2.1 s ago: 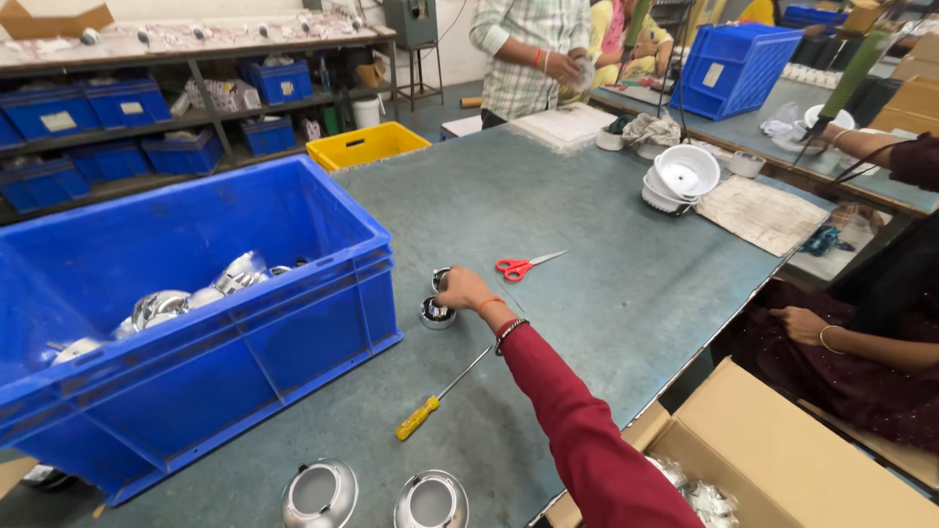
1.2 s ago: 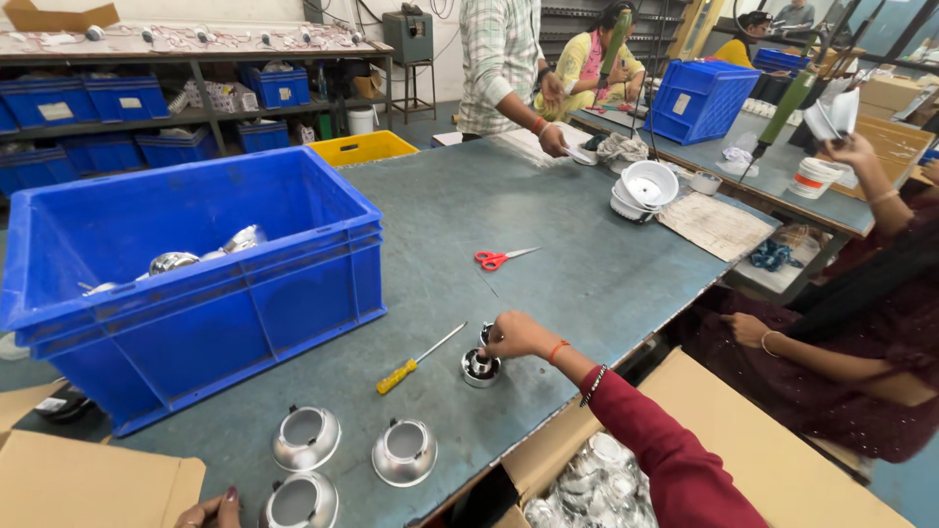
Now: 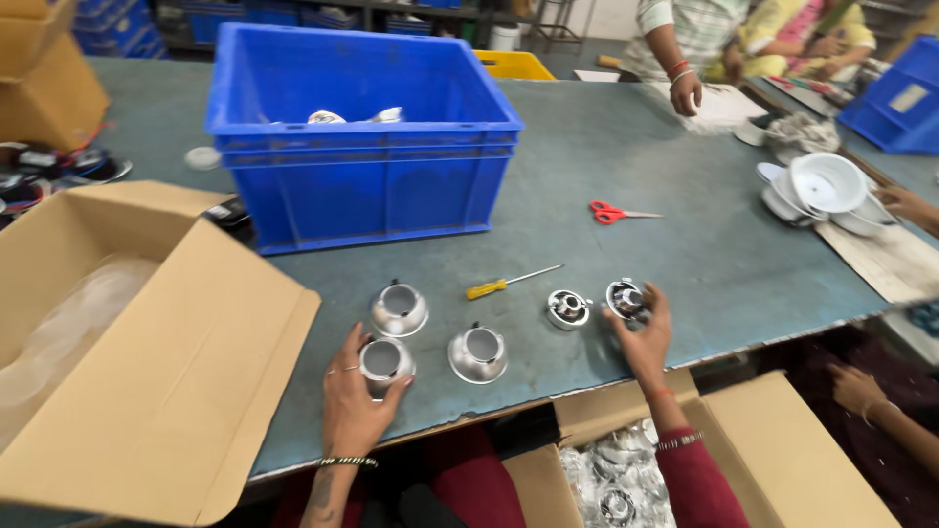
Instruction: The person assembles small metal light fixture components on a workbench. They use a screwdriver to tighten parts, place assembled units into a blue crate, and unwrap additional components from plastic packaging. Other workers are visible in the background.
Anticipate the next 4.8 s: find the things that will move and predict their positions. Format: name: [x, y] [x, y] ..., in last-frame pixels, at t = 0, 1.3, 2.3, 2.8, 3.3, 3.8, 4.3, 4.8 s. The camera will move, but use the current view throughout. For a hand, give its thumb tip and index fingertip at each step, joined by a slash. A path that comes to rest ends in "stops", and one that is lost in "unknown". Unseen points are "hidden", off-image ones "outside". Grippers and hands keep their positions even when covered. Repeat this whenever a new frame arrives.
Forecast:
round chrome lamp holder: [627, 301] [389, 369] [397, 361] [395, 360] [396, 362] [390, 360] [391, 362] [391, 368]
silver reflector cup: [384, 365] [393, 382] [398, 375] [395, 377] stops
yellow-handled screwdriver: [509, 282] [509, 282] [509, 282] [509, 282] [509, 282] [509, 282] [510, 277] [459, 367]
left hand: [409, 379]/[356, 324] [413, 395]/[375, 336] [418, 382]/[383, 331] [416, 380]/[385, 334] [416, 384]/[389, 333] [413, 383]/[383, 334] [411, 390]/[377, 336] [418, 392]/[378, 339]
right hand: [599, 314]/[639, 285] [415, 391]/[425, 323] [403, 400]/[411, 326] [399, 399]/[406, 331] [399, 397]/[406, 334] [472, 351]/[455, 332] [529, 277]/[523, 274] [498, 396]/[470, 359]

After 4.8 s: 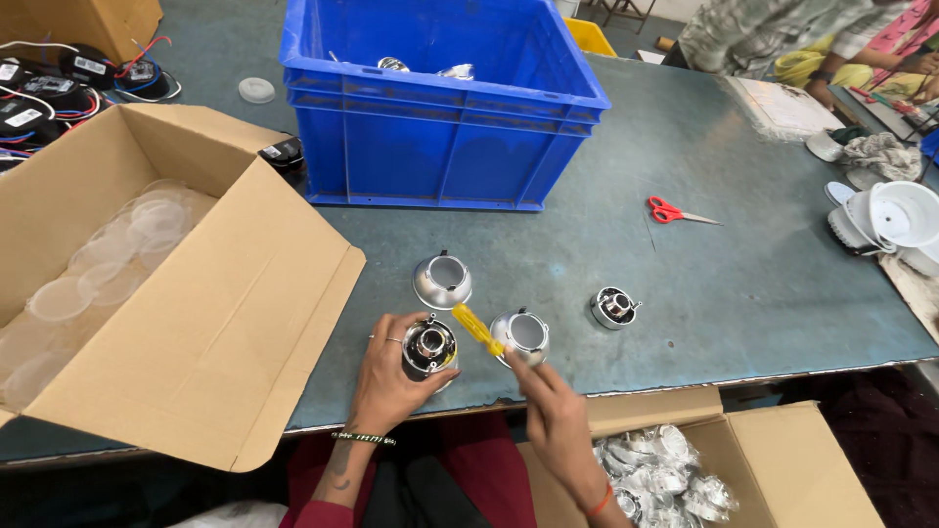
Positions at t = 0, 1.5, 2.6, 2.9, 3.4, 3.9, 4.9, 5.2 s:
round chrome lamp holder: [430, 345] [427, 344] [351, 228] outside [416, 43] hidden hidden hidden
round chrome lamp holder: [613, 308] [613, 308] [613, 308] [613, 308] [613, 308] [613, 308] [469, 341] [429, 347]
silver reflector cup: [430, 359] [427, 361] [385, 247] [437, 11] hidden hidden hidden hidden
silver reflector cup: [443, 280] [443, 280] [443, 280] [443, 280] [443, 280] [458, 285] [432, 357] [435, 367]
yellow-handled screwdriver: [502, 355] [475, 353] [577, 293] [571, 298] [571, 297] [565, 303] stops
left hand: [455, 373]/[421, 313] [455, 378]/[411, 304] [337, 228]/[347, 202] [449, 17]/outside [441, 53]/outside [472, 303]/[464, 248] [450, 385]/[423, 317] [427, 367]/[414, 320]
right hand: [539, 391]/[517, 349] [503, 401]/[478, 353] [582, 327]/[580, 298] [577, 330]/[578, 304] [577, 326]/[579, 303] [581, 323]/[587, 306] [448, 369]/[491, 304] [432, 376]/[446, 316]

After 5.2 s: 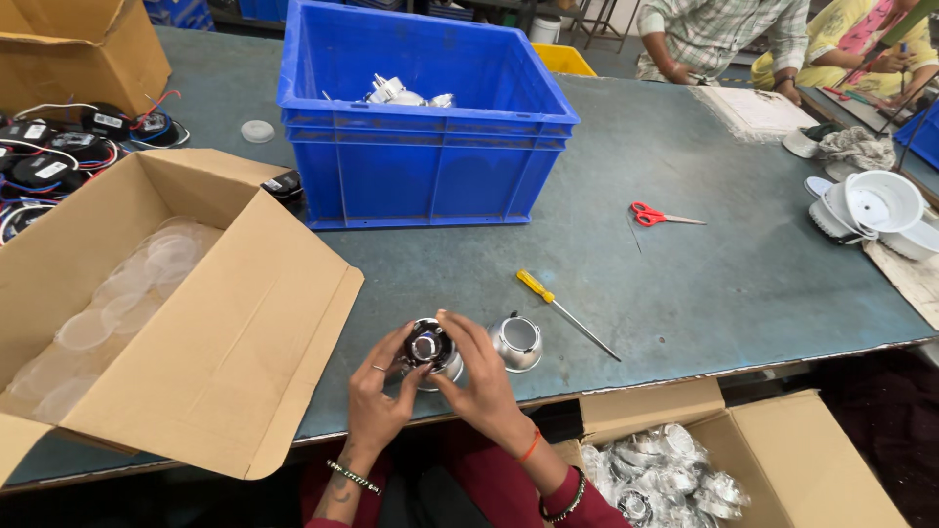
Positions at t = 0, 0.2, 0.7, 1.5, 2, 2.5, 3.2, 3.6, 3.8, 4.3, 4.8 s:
yellow-handled screwdriver: [556, 304] [556, 304] [556, 304] [556, 304] [556, 304] [556, 304] [570, 299] [522, 354] [471, 357] [507, 336] [525, 373]
left hand: [426, 366]/[411, 322] [434, 377]/[407, 322] [443, 379]/[419, 322] [448, 375]/[443, 313] [457, 369]/[435, 316] [459, 368]/[432, 318] [460, 372]/[431, 320] [459, 369]/[430, 318] [461, 369]/[428, 319] [457, 369]/[408, 300] [461, 376]/[421, 322]
right hand: [431, 374]/[440, 316] [434, 376]/[438, 316] [447, 387]/[459, 324] [433, 390]/[465, 315] [451, 381]/[456, 326] [559, 332]/[557, 312] [596, 354]/[597, 327] [545, 413]/[524, 367] [523, 411]/[494, 366] [547, 404]/[528, 356] [546, 431]/[536, 386]

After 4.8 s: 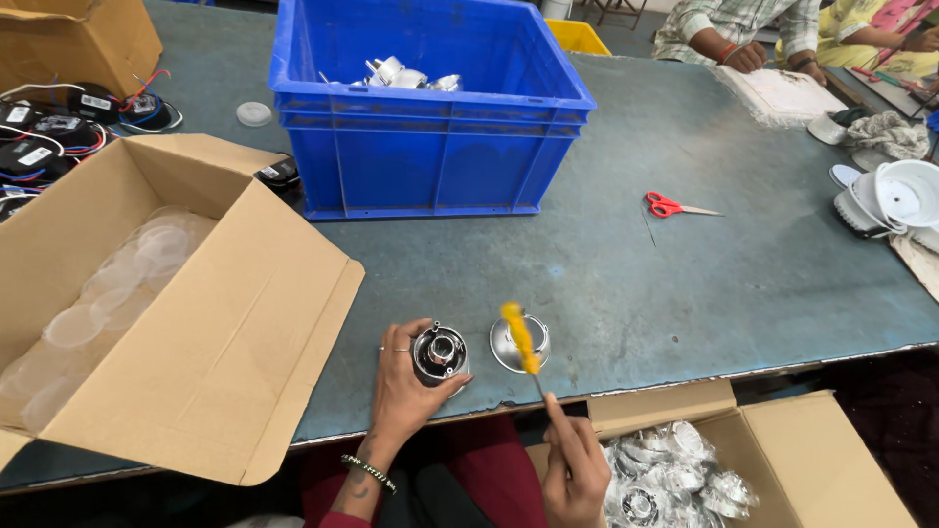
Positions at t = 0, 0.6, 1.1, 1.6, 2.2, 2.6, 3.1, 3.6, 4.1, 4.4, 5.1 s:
round chrome lamp holder: [440, 352] [443, 352] [438, 343] [440, 350] [438, 355] [437, 352] [418, 339] [432, 340] [426, 356] [425, 354] [481, 170]
silver reflector cup: [440, 367] [445, 364] [441, 367] [439, 364] [436, 367] [437, 370] [427, 371] [432, 374] [426, 387] [422, 389] [458, 200]
yellow-handled screwdriver: [534, 375] [514, 352] [523, 354] [513, 361] [497, 370] [581, 308] [584, 299] stops
left hand: [467, 377]/[426, 320] [473, 381]/[433, 322] [468, 378]/[401, 297] [469, 378]/[409, 302] [471, 382]/[419, 311] [469, 382]/[421, 308] [405, 340]/[420, 329] [383, 346]/[408, 341] [376, 349]/[400, 361] [368, 342]/[402, 354] [384, 331]/[396, 330]
right hand: [554, 437]/[546, 391] [547, 424]/[532, 374] [554, 421]/[543, 375] [547, 428]/[537, 382] [534, 441]/[520, 386] [592, 370]/[590, 330] [555, 321]/[547, 303] [480, 318]/[444, 328] [478, 327]/[452, 353] [463, 329]/[441, 349] [481, 227]/[501, 180]

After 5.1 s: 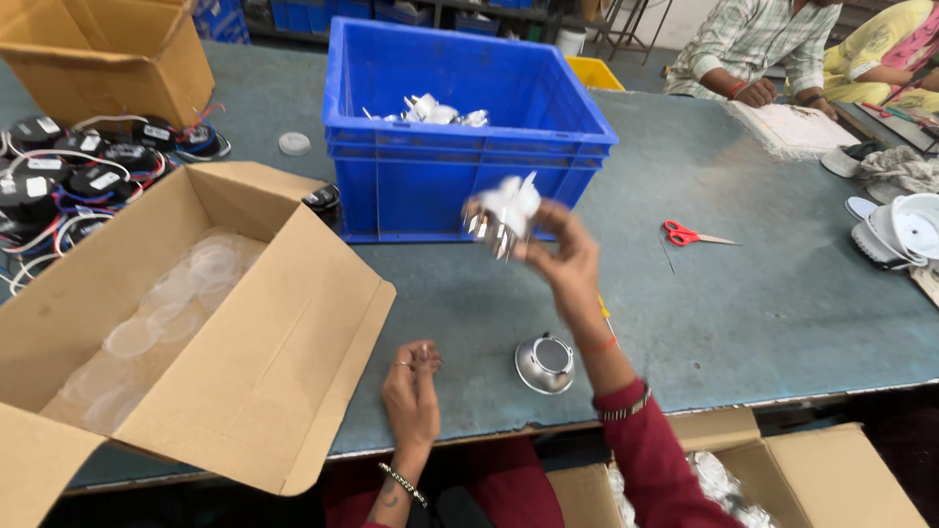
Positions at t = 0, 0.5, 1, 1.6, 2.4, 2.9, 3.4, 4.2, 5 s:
round chrome lamp holder: [515, 197] [526, 105] hidden hidden hidden hidden hidden hidden hidden
silver reflector cup: [497, 224] [504, 119] [520, 113] stops
silver reflector cup: [544, 364] [544, 364] [544, 364] [475, 397] [462, 370] stops
plastic-wrapped chrome lamp holder: hidden hidden hidden hidden hidden outside [530, 493] [543, 483] [572, 397]
left hand: [421, 347]/[429, 347] [431, 345]/[441, 357] [447, 347]/[447, 358] [441, 360]/[441, 358] [445, 399]/[433, 369] [452, 393]/[428, 363] [508, 492]/[508, 468] [476, 475]/[488, 464] [593, 430]/[562, 398]
right hand: [514, 250]/[533, 207] [513, 125]/[533, 92] [563, 309]/[564, 263] [491, 395]/[506, 340] outside outside/[657, 511] [542, 498]/[551, 438] [565, 473]/[550, 453] [596, 310]/[619, 285]

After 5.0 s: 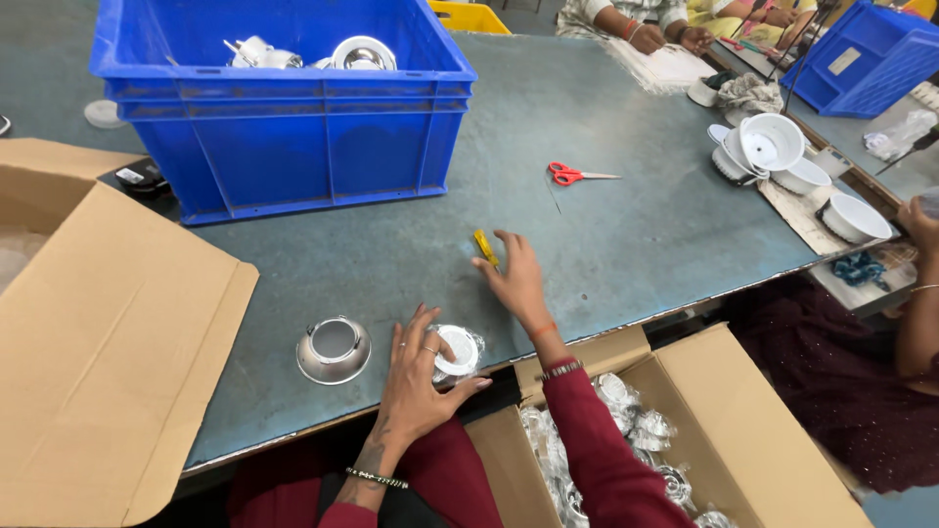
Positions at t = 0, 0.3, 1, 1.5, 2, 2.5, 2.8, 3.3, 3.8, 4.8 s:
yellow-handled screwdriver: [494, 265] [504, 240] [516, 339] [483, 341] [549, 287] [532, 288] [518, 316] [507, 319] stops
plastic-wrapped chrome lamp holder: [455, 352] [450, 350] [454, 343] [453, 342] [448, 337] [446, 336] [447, 336] [447, 338] [422, 335] [439, 389]
left hand: [478, 379]/[444, 355] [476, 372]/[428, 316] [480, 366]/[440, 319] [476, 364]/[439, 319] [476, 358]/[431, 316] [465, 355]/[442, 330] [456, 350]/[440, 329] [456, 360]/[437, 325] [428, 335]/[400, 319] [414, 379]/[423, 370]
right hand: [479, 262]/[497, 234] [498, 244]/[497, 213] [590, 325]/[557, 352] [535, 337]/[525, 359] [608, 283]/[585, 294] [538, 298]/[563, 274] [527, 304]/[526, 292] [453, 339]/[448, 314] [448, 318]/[453, 319] [448, 386]/[448, 360]

